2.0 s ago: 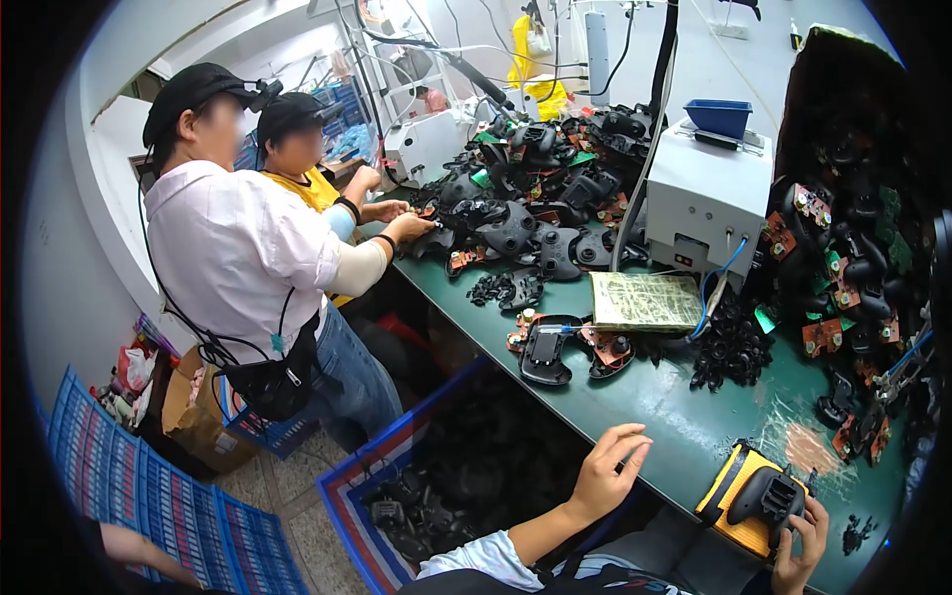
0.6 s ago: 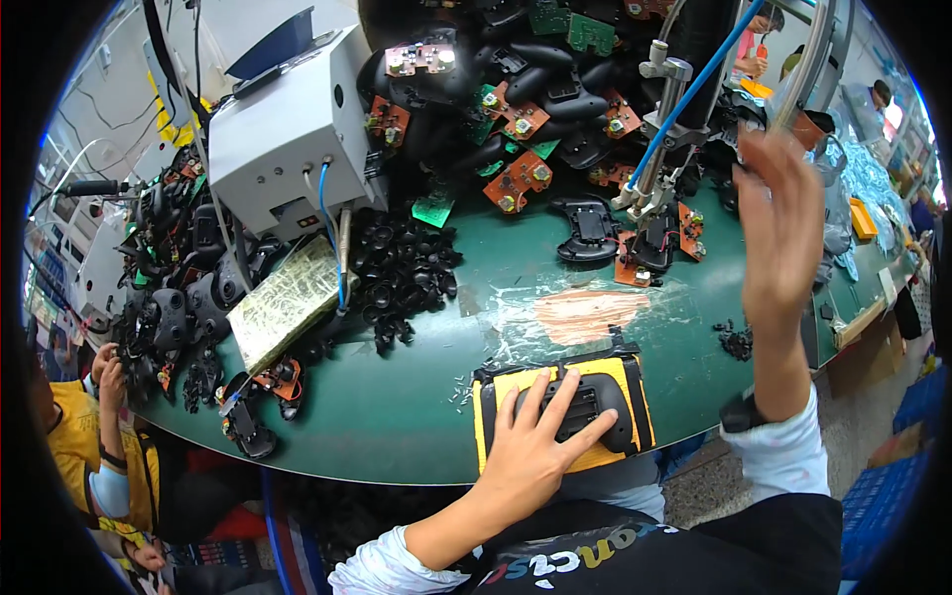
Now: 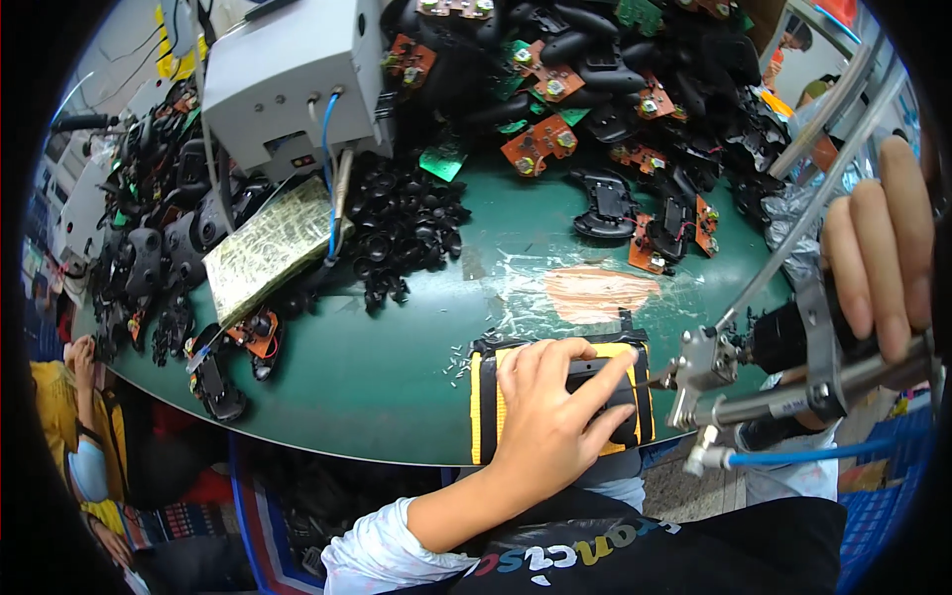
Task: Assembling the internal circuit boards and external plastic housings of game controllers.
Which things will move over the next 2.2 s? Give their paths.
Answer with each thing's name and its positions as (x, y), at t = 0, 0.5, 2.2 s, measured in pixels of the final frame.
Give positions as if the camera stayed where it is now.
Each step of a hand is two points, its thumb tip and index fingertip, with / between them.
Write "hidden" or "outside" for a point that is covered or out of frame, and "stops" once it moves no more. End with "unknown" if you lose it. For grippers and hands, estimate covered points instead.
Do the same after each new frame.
hanging electric screwdriver with blue hose: (811, 335) (802, 382) hidden
left hand: (621, 411)/(629, 360) (602, 448)/(620, 388) (584, 440)/(617, 402)

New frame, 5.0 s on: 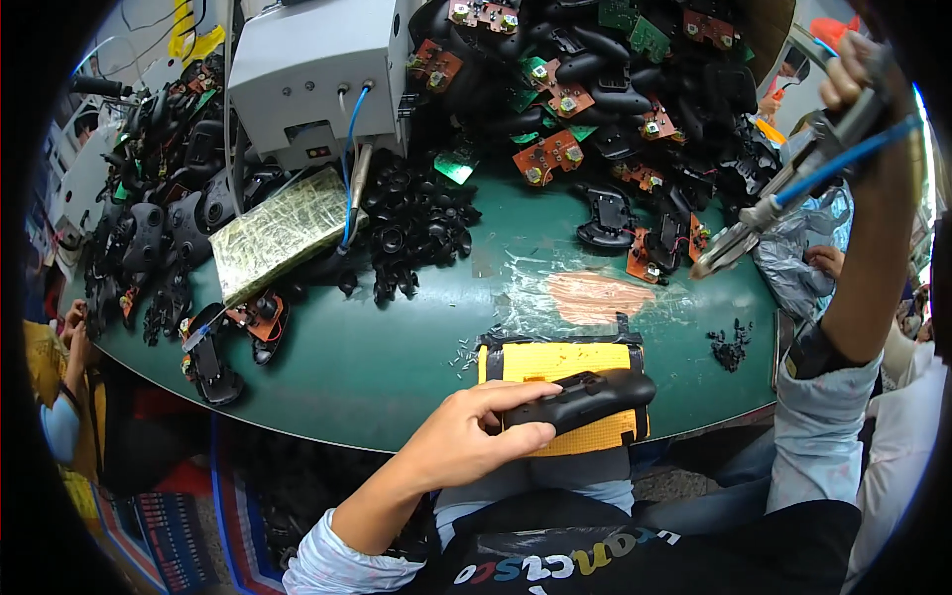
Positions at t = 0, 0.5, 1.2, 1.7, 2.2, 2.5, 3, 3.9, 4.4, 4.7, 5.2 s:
hanging electric screwdriver with blue hose: (833, 141) (762, 113) stops
orange circuit board with joysticks: (698, 237) (698, 237) (698, 237) (733, 223) (679, 347) (630, 374) (601, 378) (509, 371) (520, 379) (529, 382) (539, 386)
black controller back shell: (668, 235) (668, 235) (668, 235) (692, 237) (706, 418) (653, 425) (624, 433) (558, 412) (567, 413) (578, 410) (584, 413)
small black plastic switch piece: hidden hidden hidden hidden hidden hidden hidden (716, 341) (696, 343) (643, 394) (657, 373)
left hand: (537, 434)/(555, 391) (536, 425)/(542, 369) (401, 487)/(386, 406) (536, 436)/(549, 401) (652, 384)/(679, 377) (623, 392)/(637, 376) (594, 355)/(590, 343) (520, 377)/(518, 355) (525, 380)/(526, 368) (531, 384)/(532, 366) (536, 388)/(540, 374)
right hand: (879, 73)/(842, 44) (603, 415)/(632, 342) (704, 275)/(718, 259) (732, 248)/(743, 223) (701, 368)/(699, 315) (652, 399)/(650, 349) (630, 395)/(623, 348) (719, 345)/(722, 339) (703, 346)/(696, 338) (651, 398)/(647, 388) (660, 377)/(653, 368)

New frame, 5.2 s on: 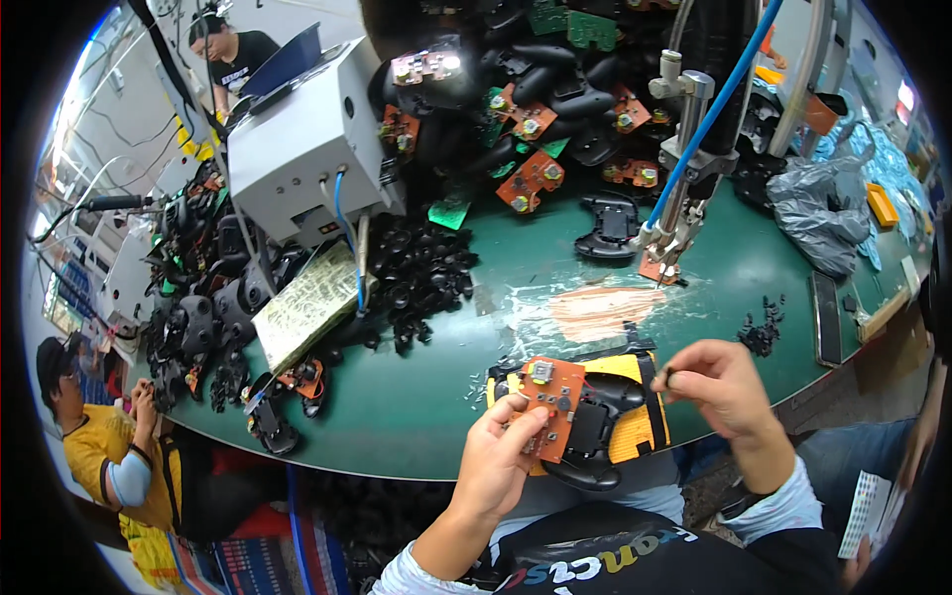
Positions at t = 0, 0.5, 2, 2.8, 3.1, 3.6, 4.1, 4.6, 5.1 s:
orange circuit board with joysticks: (547, 408) (542, 400) hidden (544, 354) (543, 371) (539, 402) (544, 407) (547, 400) (552, 402)
black controller back shell: (595, 428) (590, 432) hidden (605, 363) (618, 373) (595, 396) stops
small black plastic switch piece: (666, 378) (576, 355) (287, 333) (280, 361) (313, 379) (577, 392) (580, 404) (587, 395) (586, 396)
left hand: (538, 411)/(546, 396) (530, 404)/(540, 386) (539, 364)/(547, 354) (513, 371)/(524, 349) (514, 383)/(522, 364) (542, 419)/(536, 390) (555, 424)/(537, 393) (571, 416)/(549, 394) (571, 416)/(549, 393)
right hand: (669, 382)/(662, 372) (587, 356)/(579, 354) (289, 328)/(297, 317) (289, 371)/(294, 355) (321, 393)/(316, 360) (586, 400)/(581, 387) (587, 409)/(582, 400) (592, 402)/(587, 394) (594, 405)/(591, 398)

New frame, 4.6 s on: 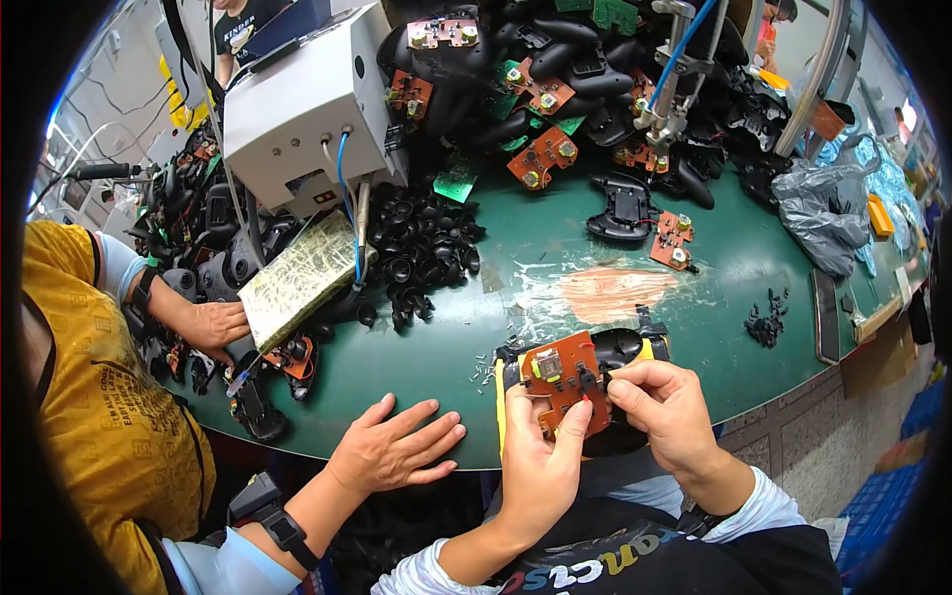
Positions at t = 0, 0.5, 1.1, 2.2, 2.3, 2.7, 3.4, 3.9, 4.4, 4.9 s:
orange circuit board with joysticks: (564, 385) (570, 387) (576, 383) (576, 388) (573, 386) (584, 380) (621, 402) (623, 344) (627, 361) (619, 392)
black controller back shell: (614, 379) (618, 380) (612, 413) (606, 416) (606, 420) (602, 418) (611, 379) (619, 401) (624, 408) (613, 398)
left hand: (588, 402)/(563, 379) (589, 402)/(564, 378) (578, 398)/(577, 375) (576, 404)/(578, 384) (573, 402)/(574, 384) (575, 395)/(576, 375) (547, 375)/(586, 349) (616, 443)/(595, 401) (605, 450)/(582, 426) (605, 452)/(580, 430)
right hand: (609, 388)/(602, 380) (609, 391)/(604, 384) (604, 380)/(567, 369) (544, 345)/(527, 299) (566, 352)/(542, 297) (619, 400)/(595, 361) (652, 421)/(640, 382) (647, 374)/(641, 314) (654, 385)/(647, 330) (650, 409)/(639, 391)

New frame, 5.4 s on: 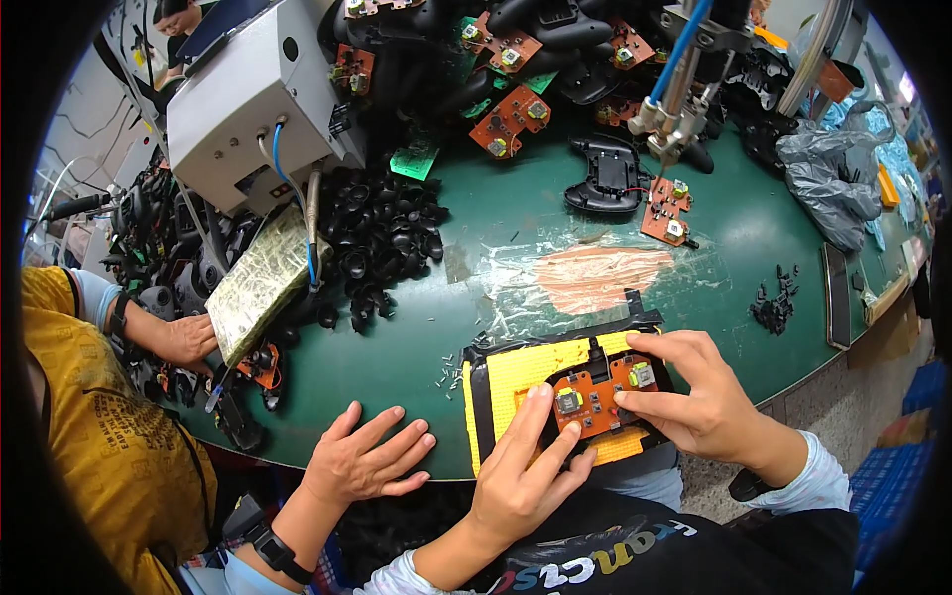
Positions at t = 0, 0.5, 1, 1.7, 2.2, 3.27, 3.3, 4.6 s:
orange circuit board with joysticks: (604, 397) (603, 397) (601, 396) (602, 395) (600, 393) (602, 391) (602, 390) (573, 391)
black controller back shell: (601, 399) (602, 395) (602, 396) (600, 397) (601, 396) (602, 398) (601, 398) (574, 401)
left hand: (582, 454)/(575, 425) (581, 459)/(572, 423) (567, 466)/(567, 428) (559, 456)/(573, 426) (547, 458)/(566, 418) (588, 451)/(580, 410) (587, 450)/(579, 410) (368, 347)/(353, 342)
right hand: (645, 412)/(628, 394) (643, 410)/(637, 385) (643, 415)/(632, 389) (643, 422)/(632, 389) (636, 422)/(627, 390) (641, 407)/(615, 378) (641, 407)/(614, 378) (503, 221)/(483, 202)

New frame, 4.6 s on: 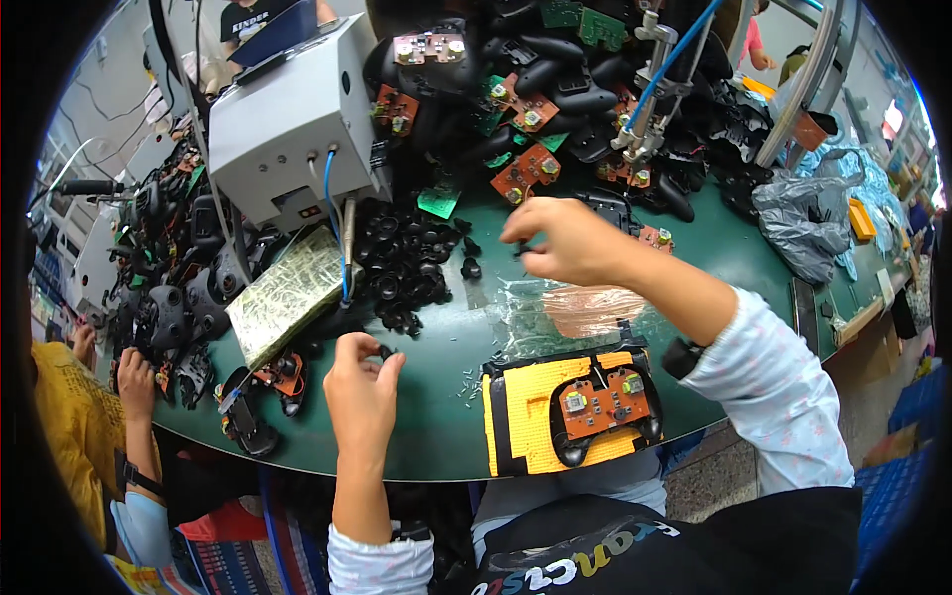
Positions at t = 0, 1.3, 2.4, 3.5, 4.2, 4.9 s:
black thumbstick cap: (384, 354) (494, 428) (549, 392) (543, 394) (555, 395) (555, 395)
black thumbstick cap: (524, 248) (654, 378) (609, 384) (591, 387) (596, 390) hidden
black controller front shell: hidden hidden hidden (740, 179) (748, 188) (632, 354)
left hand: (396, 359)/(382, 354) (495, 438)/(486, 414) (554, 423)/(549, 391) (527, 418)/(531, 394) (479, 416)/(480, 393) (585, 401)/(559, 335)
right hand: (526, 258)/(509, 241) (651, 391)/(659, 372) (619, 402)/(616, 386) (604, 402)/(594, 390) (742, 211)/(744, 205) (683, 384)/(687, 300)

